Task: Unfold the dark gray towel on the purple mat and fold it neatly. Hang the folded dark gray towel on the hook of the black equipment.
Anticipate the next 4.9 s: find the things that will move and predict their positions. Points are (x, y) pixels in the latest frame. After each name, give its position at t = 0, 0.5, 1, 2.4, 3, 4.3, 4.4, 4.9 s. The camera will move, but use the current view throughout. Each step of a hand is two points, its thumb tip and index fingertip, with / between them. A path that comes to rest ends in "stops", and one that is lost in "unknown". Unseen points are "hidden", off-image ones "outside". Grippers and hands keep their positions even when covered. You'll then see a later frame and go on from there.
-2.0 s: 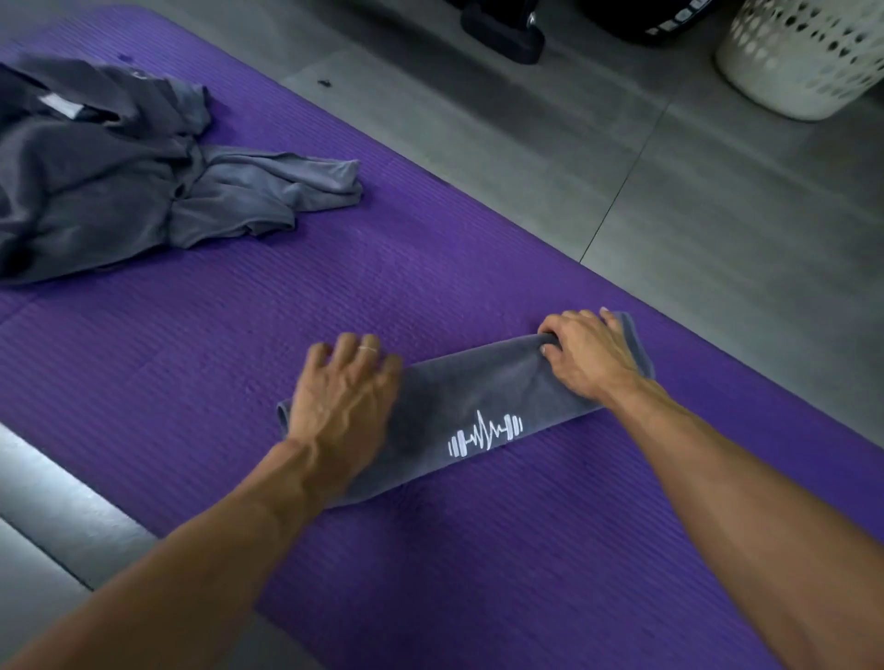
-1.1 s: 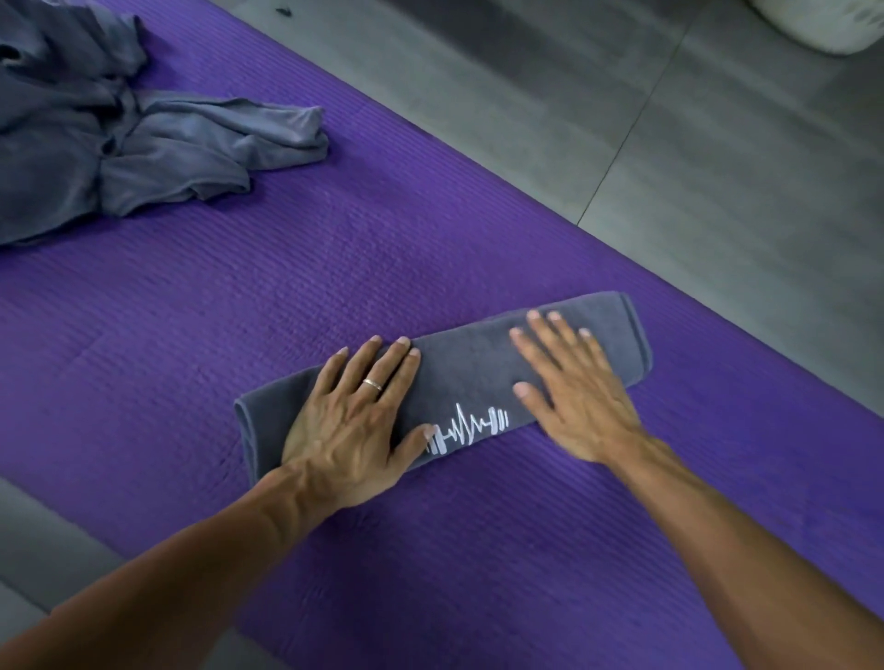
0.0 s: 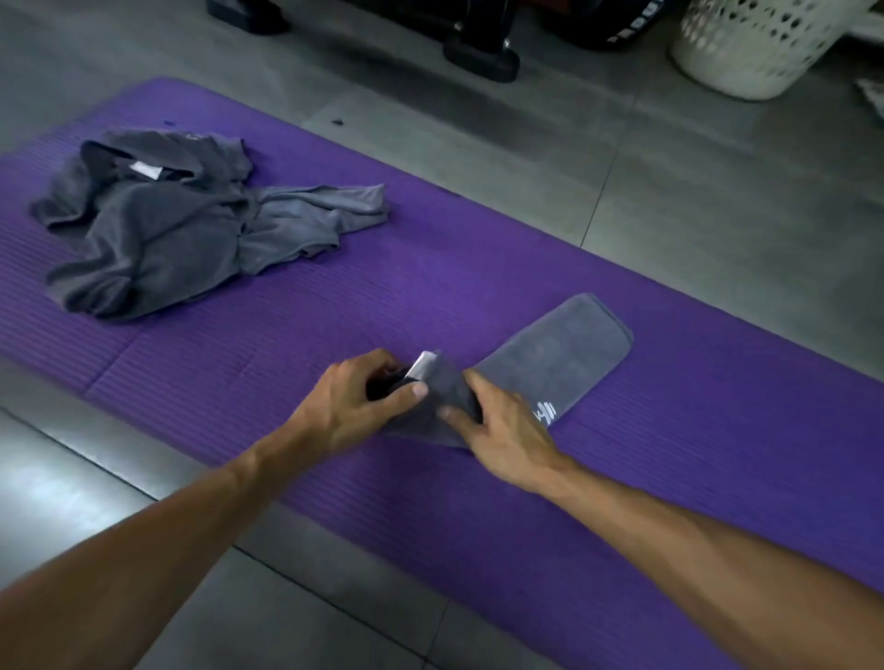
dark gray towel with white logo: (500, 378) (511, 421) (541, 412) (536, 412) (528, 410) hidden hidden hidden
left hand: (422, 385)/(401, 386) (498, 427)/(499, 409) (523, 435)/(491, 370) (514, 494)/(540, 438) (513, 413)/(496, 386) unknown
right hand: (440, 403)/(461, 402) (516, 381)/(515, 376) (564, 349)/(579, 350) (580, 390)/(560, 358) (553, 421)/(570, 396) unknown

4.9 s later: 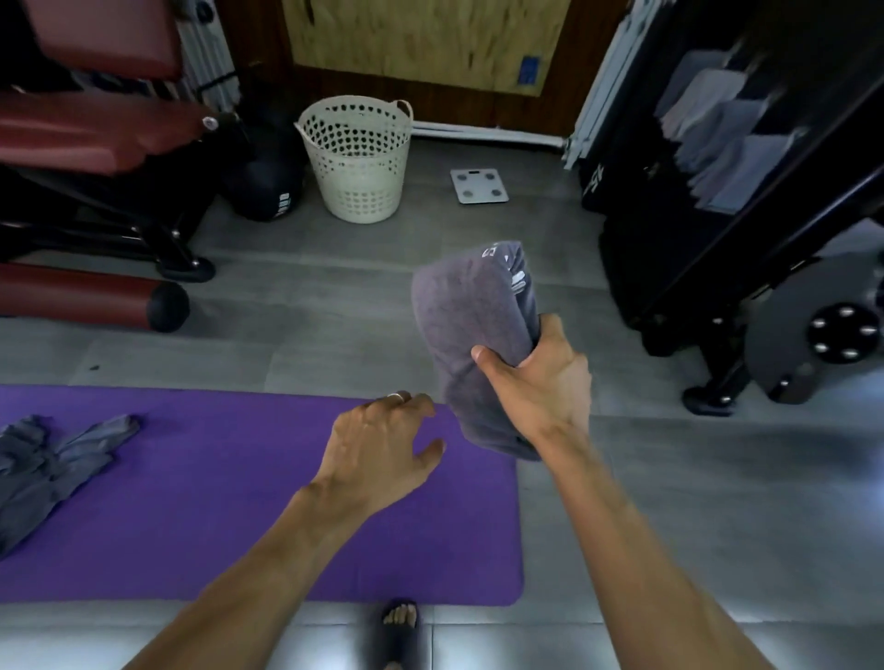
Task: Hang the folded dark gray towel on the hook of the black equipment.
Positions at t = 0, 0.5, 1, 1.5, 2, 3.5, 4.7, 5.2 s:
dark gray towel with white logo: (482, 340) (650, 203) (730, 103) (723, 56) outside outside outside outside
left hand: (449, 431)/(436, 397) (643, 272)/(624, 252) (740, 131)/(718, 122) (747, 20)/outside outside outside outside outside
right hand: (477, 340)/(520, 337) (680, 187)/(715, 183) (768, 81)/(790, 73) (749, 39)/(754, 22) outside outside outside outside

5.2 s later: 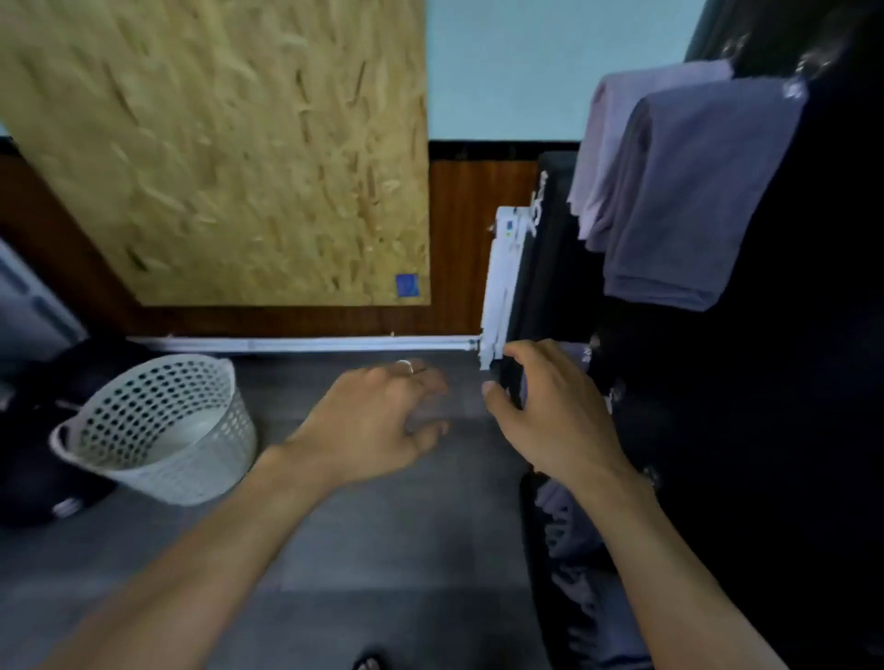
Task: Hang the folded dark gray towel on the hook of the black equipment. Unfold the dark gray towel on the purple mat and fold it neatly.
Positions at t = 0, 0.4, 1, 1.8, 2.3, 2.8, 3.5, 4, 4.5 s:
left hand: (443, 427)/(445, 395) outside unknown
right hand: (487, 376)/(503, 342) outside/(358, 611) outside unknown

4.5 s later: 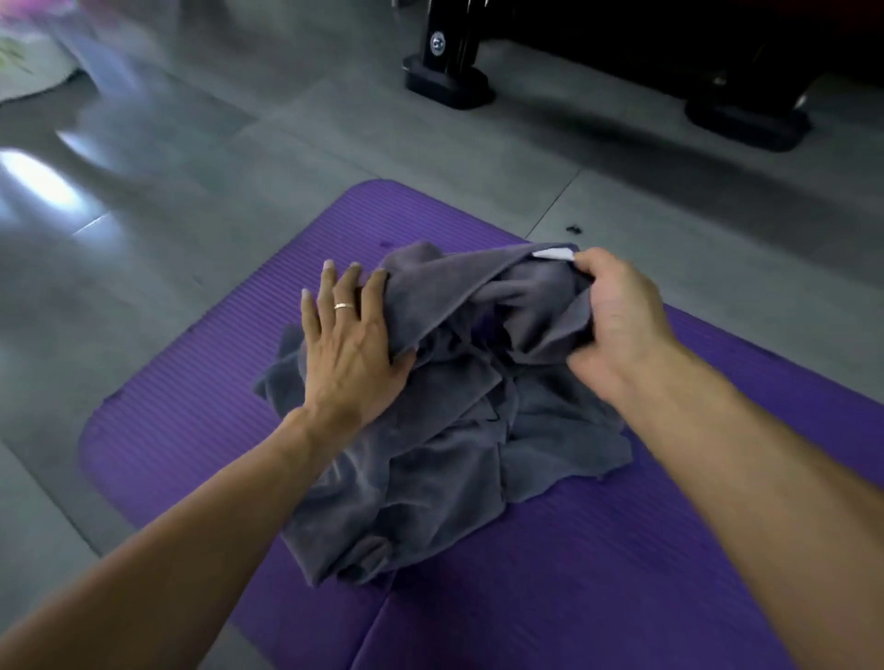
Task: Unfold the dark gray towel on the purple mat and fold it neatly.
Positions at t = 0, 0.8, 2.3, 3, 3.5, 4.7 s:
dark gray towel with white logo and tag: (442, 359) outside outside outside outside outside
left hand: (409, 348)/(377, 279) outside outside outside outside outside/(695, 646)
right hand: (554, 263)/(546, 261) outside outside outside outside (854, 545)/(830, 486)

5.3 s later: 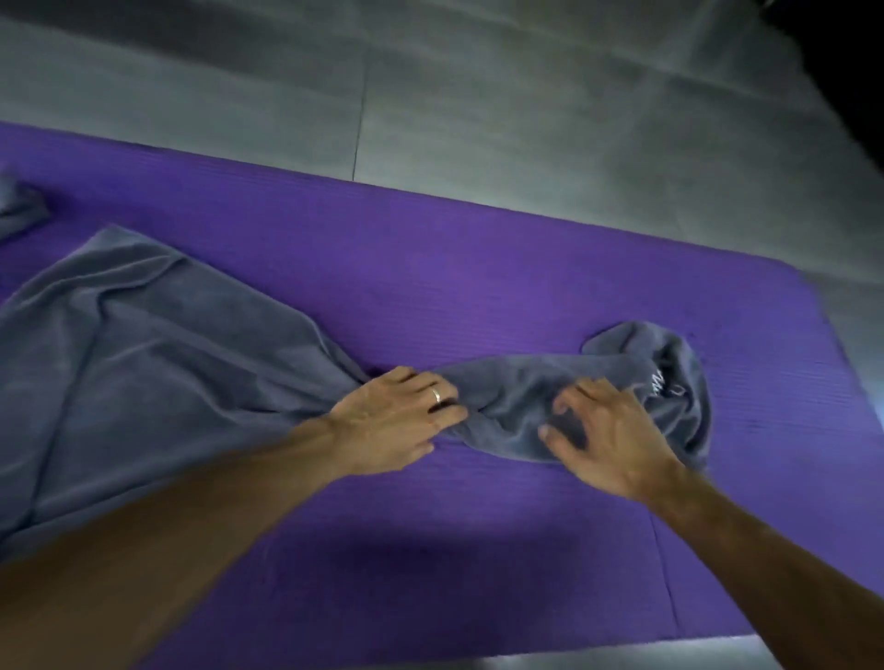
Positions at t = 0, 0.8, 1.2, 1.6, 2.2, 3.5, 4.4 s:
dark gray towel with white logo and tag: (338, 394) (413, 364) (453, 346) (472, 341) (542, 398) (551, 431) (537, 429)
left hand: (428, 449)/(455, 409) (513, 342)/(522, 297) (638, 374)/(650, 373) (644, 323)/(653, 334) (671, 313)/(662, 284) (693, 527)/(698, 529) (594, 326)/(578, 309)
right hand: (543, 430)/(560, 416) (623, 302)/(612, 290) (679, 398)/(675, 393) (696, 369)/(699, 381) (732, 331)/(729, 332) (811, 532)/(816, 512) (673, 305)/(674, 282)

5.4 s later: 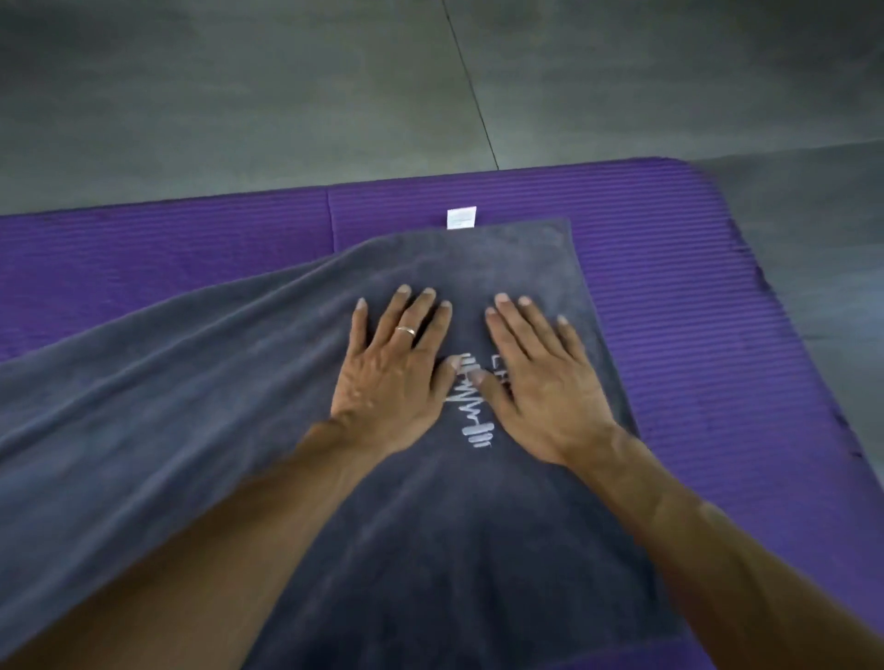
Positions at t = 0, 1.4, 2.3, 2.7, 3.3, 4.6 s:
dark gray towel with white logo and tag: (304, 435) (238, 528) (81, 560) outside (17, 577) outside
left hand: (454, 360)/(440, 310) (525, 648)/(510, 544) outside outside outside outside
right hand: (479, 365)/(496, 309) (654, 570)/(658, 536) outside/(242, 651) outside outside/(12, 320) outside

